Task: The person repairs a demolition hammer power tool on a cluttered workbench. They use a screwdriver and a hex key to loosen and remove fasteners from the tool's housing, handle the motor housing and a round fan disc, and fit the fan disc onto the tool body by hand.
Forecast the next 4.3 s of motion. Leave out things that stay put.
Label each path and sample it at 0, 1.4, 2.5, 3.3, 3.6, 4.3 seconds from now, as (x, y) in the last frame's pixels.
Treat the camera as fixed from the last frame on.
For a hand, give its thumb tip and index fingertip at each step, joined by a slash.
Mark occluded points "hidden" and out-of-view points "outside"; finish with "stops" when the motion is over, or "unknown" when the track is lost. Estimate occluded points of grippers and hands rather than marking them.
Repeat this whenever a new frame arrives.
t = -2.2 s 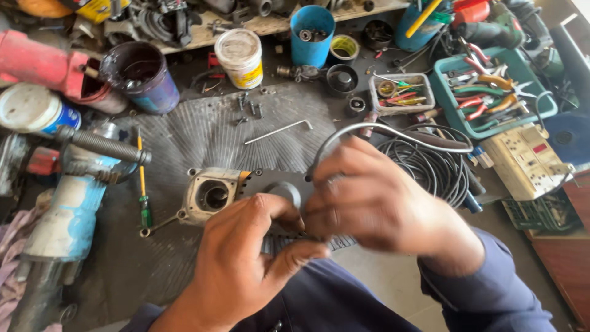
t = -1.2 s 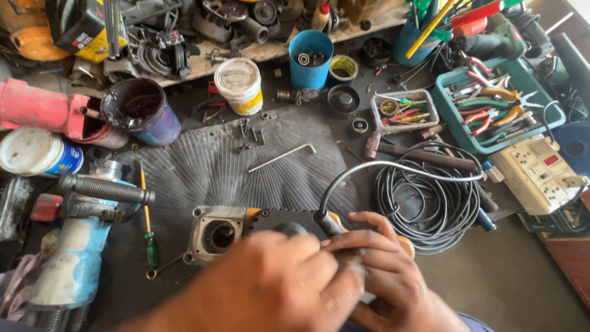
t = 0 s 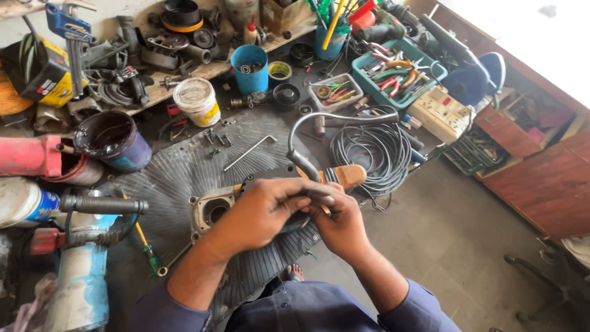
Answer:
long silver hex key: (309, 198) (296, 187) (299, 191) (299, 189) (297, 201) (259, 150)
left hand: (310, 204)/(319, 193) (309, 204)/(310, 187) (306, 197)/(305, 189) (311, 207)/(300, 189) (309, 204)/(295, 185) (278, 155)/(269, 149)
right hand: (304, 208)/(305, 195) (300, 207)/(301, 197) (296, 213)/(300, 202) (301, 209)/(303, 200) (302, 211)/(299, 202) (309, 198)/(308, 165)

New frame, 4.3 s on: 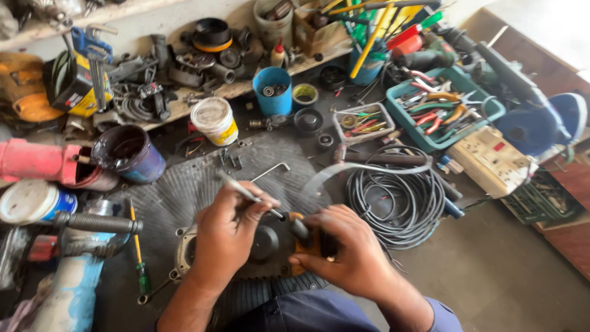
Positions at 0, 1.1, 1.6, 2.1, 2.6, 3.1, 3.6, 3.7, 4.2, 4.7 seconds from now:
orange and black demolition hammer body: (277, 247) hidden hidden (285, 210) (281, 241) (279, 248) (268, 246) stops
long silver hex key: (249, 196) hidden hidden hidden hidden hidden (283, 164) (286, 168) (270, 161) (276, 173)
left hand: (269, 203)/(261, 195) (289, 221)/(273, 188) (293, 157)/(285, 158) (339, 153)/(334, 153) (286, 183)/(278, 182) (299, 166)/(299, 161) (287, 185)/(289, 162) (293, 182)/(294, 163) (292, 184)/(279, 179) (291, 188)/(288, 179)

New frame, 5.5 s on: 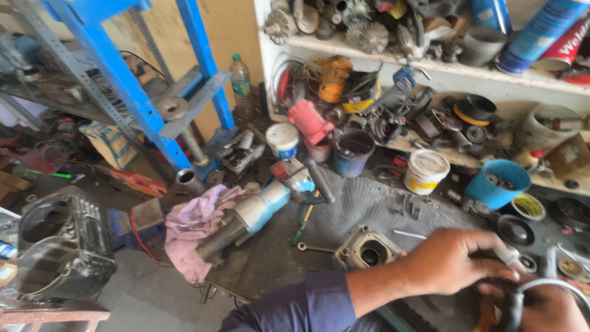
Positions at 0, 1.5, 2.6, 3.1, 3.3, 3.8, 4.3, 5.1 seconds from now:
orange and black demolition hammer body: (438, 304) (438, 304) (454, 318) (466, 321) (462, 323) (463, 321) (465, 323) (441, 309)
long silver hex key: (509, 256) (488, 275) (528, 290) outside outside outside outside outside
left hand: (518, 276)/(507, 263) (512, 289)/(518, 282) outside/(475, 289) outside/(481, 291) outside/(484, 291) outside/(485, 295) outside/(488, 296) outside
right hand: (490, 294)/(488, 272) (474, 303)/(474, 296) outside/(528, 315) outside outside outside outside outside

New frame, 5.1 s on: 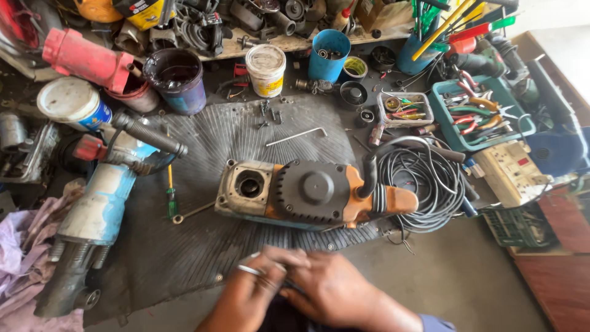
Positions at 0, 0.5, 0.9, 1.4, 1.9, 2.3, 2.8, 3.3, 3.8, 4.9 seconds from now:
orange and black demolition hammer body: (313, 194) (302, 197) (314, 200) (333, 208) (320, 196) (319, 196) (335, 209) (329, 208) (330, 205) (305, 214)
long silver hex key: (258, 273) (183, 249) (174, 247) stops
left hand: (277, 266)/(292, 265) (202, 258)/(198, 234) (246, 257)/(244, 232) (316, 245)/(336, 167) (310, 234)/(311, 153) (309, 233)/(308, 164) (331, 242)/(350, 149) (322, 243)/(338, 178) (325, 240)/(338, 169) (269, 207)/(274, 180)
right hand: (289, 299)/(290, 279) (297, 224)/(331, 165) (348, 232)/(362, 170) (352, 244)/(355, 172) (337, 230)/(347, 167) (337, 229)/(340, 164) (344, 237)/(355, 168) (359, 216)/(370, 206) (357, 216)/(370, 201) (423, 104)/(421, 99)

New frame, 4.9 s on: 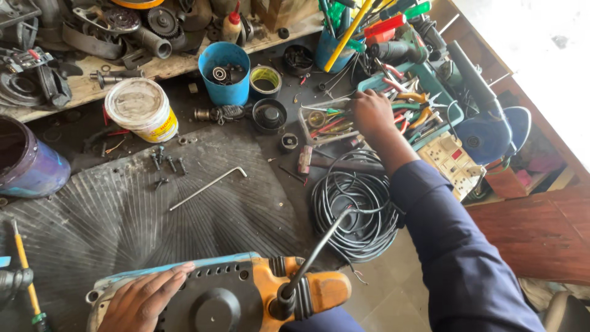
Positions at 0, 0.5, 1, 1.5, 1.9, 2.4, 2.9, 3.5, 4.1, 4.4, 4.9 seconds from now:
orange and black demolition hammer body: (226, 300) (225, 305) (227, 306) (222, 309) (216, 309) (216, 309) (214, 309) (216, 317) (225, 305) stops
left hand: (173, 313)/(175, 273) outside/(182, 265) outside/(185, 268) outside/(208, 267) outside/(127, 289) outside outside outside outside outside outside
right hand: (346, 114)/(343, 108) (347, 132)/(348, 126) (322, 124)/(314, 107) (321, 127)/(314, 112) (341, 99)/(338, 89) (306, 311)/(331, 251) outside/(260, 243) outside/(269, 261) outside/(307, 280) outside (338, 311)/(356, 299)

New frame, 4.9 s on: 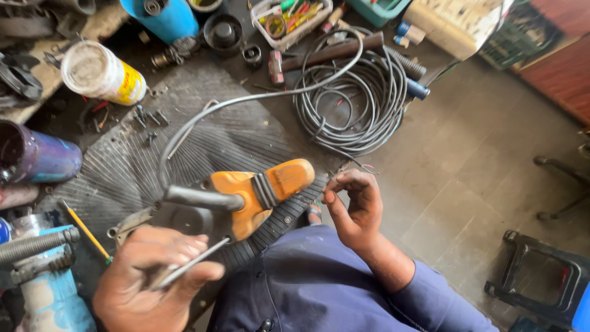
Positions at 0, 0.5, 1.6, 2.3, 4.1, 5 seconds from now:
orange and black demolition hammer body: (212, 212) (215, 217) (174, 192) (225, 193) (213, 206) (213, 206)
long silver hex key: (189, 265) (173, 266) (110, 219) (160, 290) (160, 313) hidden
left hand: (208, 266)/(176, 255) (169, 262)/(159, 237) (82, 228)/(88, 232) (164, 298)/(160, 300) (311, 223)/(298, 217) (299, 225)/(302, 220)
right hand: (328, 196)/(342, 179) (321, 212)/(319, 171) (241, 150)/(246, 119) (306, 165)/(288, 129) unknown

